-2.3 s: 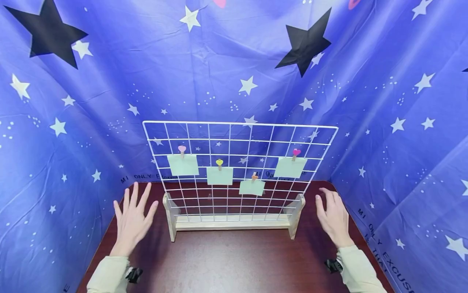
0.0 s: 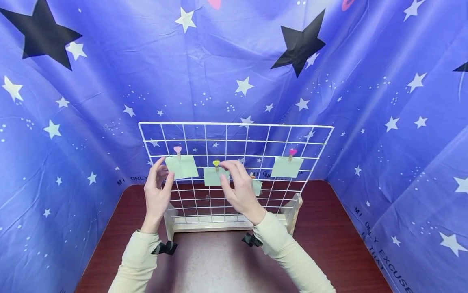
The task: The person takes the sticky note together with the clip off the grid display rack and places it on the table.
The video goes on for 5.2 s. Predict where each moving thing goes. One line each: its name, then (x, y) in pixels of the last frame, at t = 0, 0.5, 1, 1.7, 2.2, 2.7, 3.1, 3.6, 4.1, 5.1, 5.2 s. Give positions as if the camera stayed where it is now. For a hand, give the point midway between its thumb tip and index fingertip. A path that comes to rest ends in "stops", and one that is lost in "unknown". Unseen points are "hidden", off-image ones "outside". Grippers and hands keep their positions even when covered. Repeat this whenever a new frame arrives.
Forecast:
light green sticky note: (181, 167) (181, 168) (179, 169) (173, 169) (171, 169) (171, 168) (172, 168) (172, 168) (173, 169) (175, 176) (176, 177)
right hand: (223, 170) (207, 160) (191, 157) (179, 154) (177, 159) (176, 155) (176, 156) (177, 155) (179, 154) stops

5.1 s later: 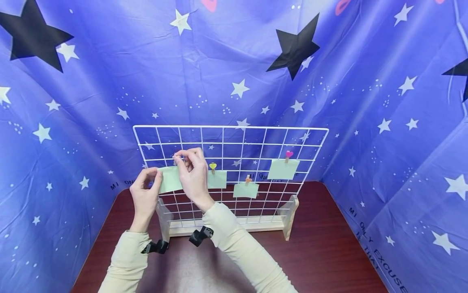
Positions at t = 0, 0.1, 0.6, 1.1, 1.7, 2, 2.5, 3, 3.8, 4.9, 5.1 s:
light green sticky note: (171, 179) (172, 181) (177, 184) (179, 190) (180, 194) (178, 197) (184, 206) (186, 216) (188, 235) (187, 246) (187, 247)
light pink heart clip: (175, 157) (175, 158) (187, 163) (201, 173) (213, 194) (220, 200) (241, 213) (260, 220) (271, 233) stops
left hand: (161, 172) (161, 173) (165, 178) (168, 183) (168, 187) (167, 189) (174, 198) (176, 209) (179, 229) (180, 240) (180, 241)
right hand: (176, 156) (177, 157) (189, 164) (203, 174) (215, 195) (223, 202) (243, 214) (263, 222) (275, 234) stops

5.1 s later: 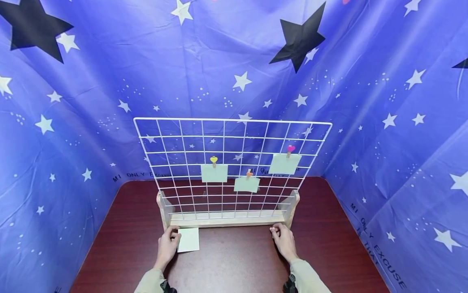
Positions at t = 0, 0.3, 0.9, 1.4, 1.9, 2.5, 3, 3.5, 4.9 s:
left hand: (182, 233) (183, 234) (184, 237) (187, 238) (185, 234) (192, 216) (197, 196) (200, 185) (203, 172)
right hand: (276, 230) (276, 231) (277, 230) (276, 226) (272, 222) (263, 214) (256, 200) (246, 183) (222, 164)

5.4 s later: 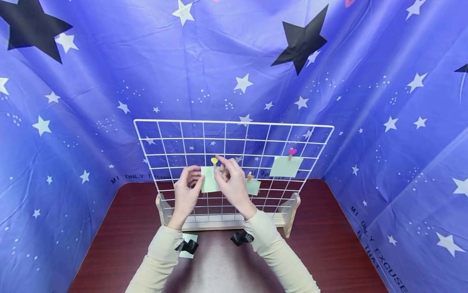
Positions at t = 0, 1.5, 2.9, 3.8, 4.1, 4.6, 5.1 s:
light green sticky note: (211, 179) (210, 176) (211, 177) (212, 181) (210, 185) (204, 195) (205, 206)
yellow heart clip: (214, 163) (215, 166) (215, 164) (219, 169) (220, 177) (230, 186) (237, 196)
left hand: (205, 173) (204, 173) (203, 172) (201, 176) (199, 180) (194, 190) (194, 200)
right hand: (218, 164) (217, 164) (218, 160) (222, 167) (223, 175) (232, 185) (239, 197)

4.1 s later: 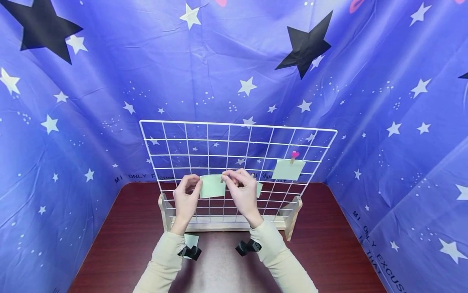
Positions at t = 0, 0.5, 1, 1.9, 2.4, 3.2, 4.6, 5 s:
light green sticky note: (213, 186) (207, 198) (213, 210) (205, 228) (198, 240) (194, 245) (189, 246) (189, 248)
yellow heart clip: (222, 178) (232, 188) (240, 198) (258, 217) (271, 224) (281, 235) (279, 240) (279, 241)
left hand: (202, 180) (197, 190) (197, 200) (191, 222) (186, 233) (184, 240) (182, 245) (182, 239)
right hand: (226, 176) (235, 187) (241, 198) (259, 217) (273, 224) (284, 234) (286, 239) (287, 228)

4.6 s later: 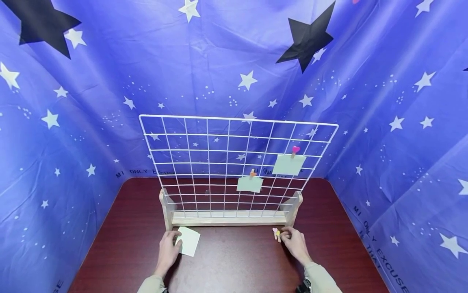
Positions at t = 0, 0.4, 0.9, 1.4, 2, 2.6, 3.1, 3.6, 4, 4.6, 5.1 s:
left hand: (183, 240) (183, 233) (196, 218) (212, 205) (225, 195) (238, 186) (242, 184) stops
right hand: (286, 234) (287, 223) (278, 209) (271, 192) (268, 183) (264, 176) (256, 175) stops

